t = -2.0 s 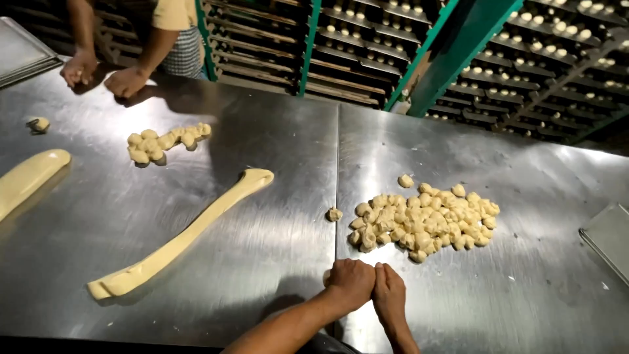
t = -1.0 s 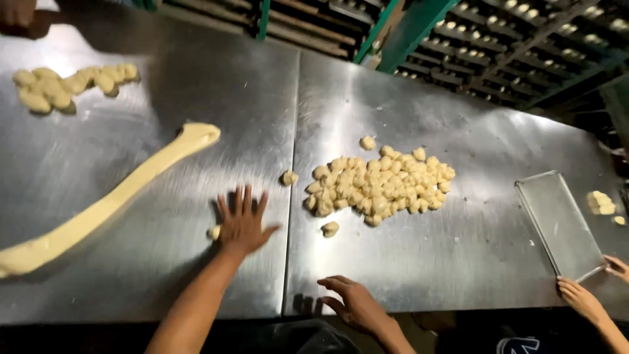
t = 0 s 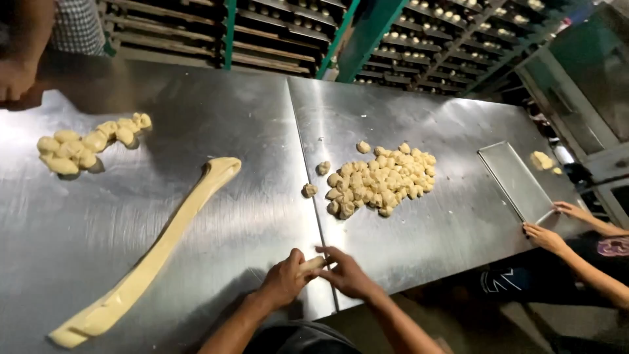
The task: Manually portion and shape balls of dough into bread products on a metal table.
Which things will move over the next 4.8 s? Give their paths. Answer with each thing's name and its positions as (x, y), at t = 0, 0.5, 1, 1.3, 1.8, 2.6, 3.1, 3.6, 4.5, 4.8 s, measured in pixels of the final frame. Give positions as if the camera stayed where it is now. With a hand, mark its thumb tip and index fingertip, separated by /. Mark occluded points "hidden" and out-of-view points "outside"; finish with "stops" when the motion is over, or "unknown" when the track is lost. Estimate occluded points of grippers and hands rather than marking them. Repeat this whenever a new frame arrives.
long dough strip: (165, 248) (165, 248) (165, 248) (165, 248) (165, 248) (165, 248) (165, 248) (158, 235) (258, 244) (285, 264)
short dough roll: (312, 265) (303, 269) (291, 261) (283, 255) hidden hidden hidden hidden hidden hidden
left hand: (311, 270)/(299, 262) (300, 274)/(293, 275) (283, 264)/(277, 270) (290, 256)/(282, 262) (284, 244)/(284, 247) (245, 281)/(248, 280) (257, 278)/(257, 281) (114, 321)/(89, 303) (141, 264)/(140, 252) (199, 291)/(184, 266)
right hand: (316, 273)/(316, 253) (314, 268)/(315, 264) (279, 251)/(276, 249) (286, 241)/(290, 241) (304, 254)/(315, 265) (341, 204)/(337, 221) (359, 210)/(361, 195) (234, 181)/(215, 162) (368, 232)/(359, 219) (375, 227)/(386, 216)

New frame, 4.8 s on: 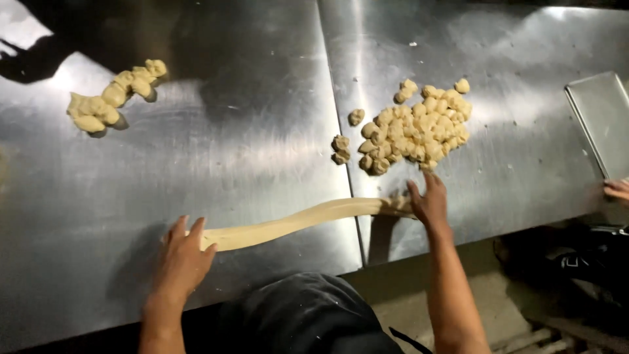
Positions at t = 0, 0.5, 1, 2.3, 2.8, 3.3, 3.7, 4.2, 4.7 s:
long dough strip: (305, 218) (291, 229) (282, 221) stops
handful of dough balls: hidden hidden hidden (443, 170) (560, 167) (605, 155) outside hidden hidden
left hand: (213, 246)/(198, 220) (292, 270)/(283, 254) (355, 196)/(350, 180) (426, 172)/(415, 157) (529, 185)/(514, 154) (555, 179)/(545, 152) (491, 184)/(479, 177) (477, 187)/(465, 184) (386, 136)/(377, 146)
right hand: (410, 182)/(424, 169) (394, 248)/(409, 224) (416, 188)/(414, 183) (446, 169)/(415, 167) (518, 172)/(487, 163) (544, 172)/(520, 157) outside (499, 162)/(488, 161) (431, 156)/(425, 160)

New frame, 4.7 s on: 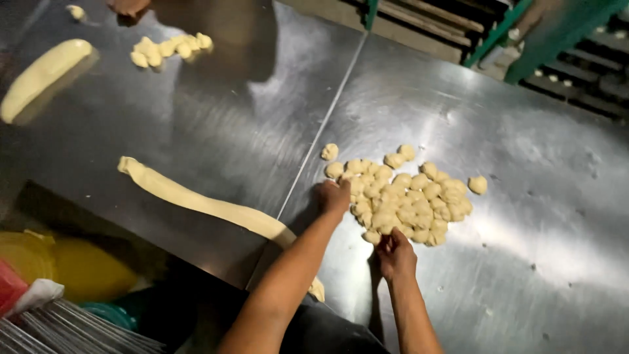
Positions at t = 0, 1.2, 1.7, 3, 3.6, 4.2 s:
handful of dough balls: hidden (361, 241) (358, 241) (143, 102) (105, 68) (71, 37)
left hand: (348, 182)/(339, 190) (357, 231)/(346, 219) (363, 249)/(349, 222) (91, 96)/(119, 85) (200, 167)/(203, 170) (291, 183)/(286, 167)
right hand: (396, 228)/(389, 230) (379, 255)/(372, 254) (375, 231)/(375, 229) (315, 225)/(317, 222) (284, 236)/(279, 242) (331, 215)/(335, 194)

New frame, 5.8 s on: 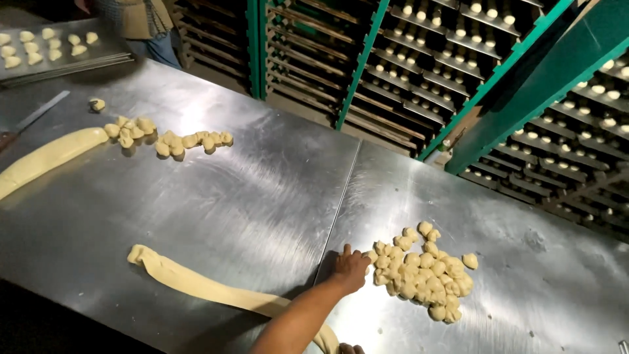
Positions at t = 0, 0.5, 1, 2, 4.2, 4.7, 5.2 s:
long dough strip: (236, 297) (236, 297) (245, 295) (300, 337) (294, 347) (301, 336) outside
left hand: (362, 275)/(367, 266) (357, 263)/(371, 244) (149, 268)/(155, 250) (185, 286)/(184, 256) outside outside outside

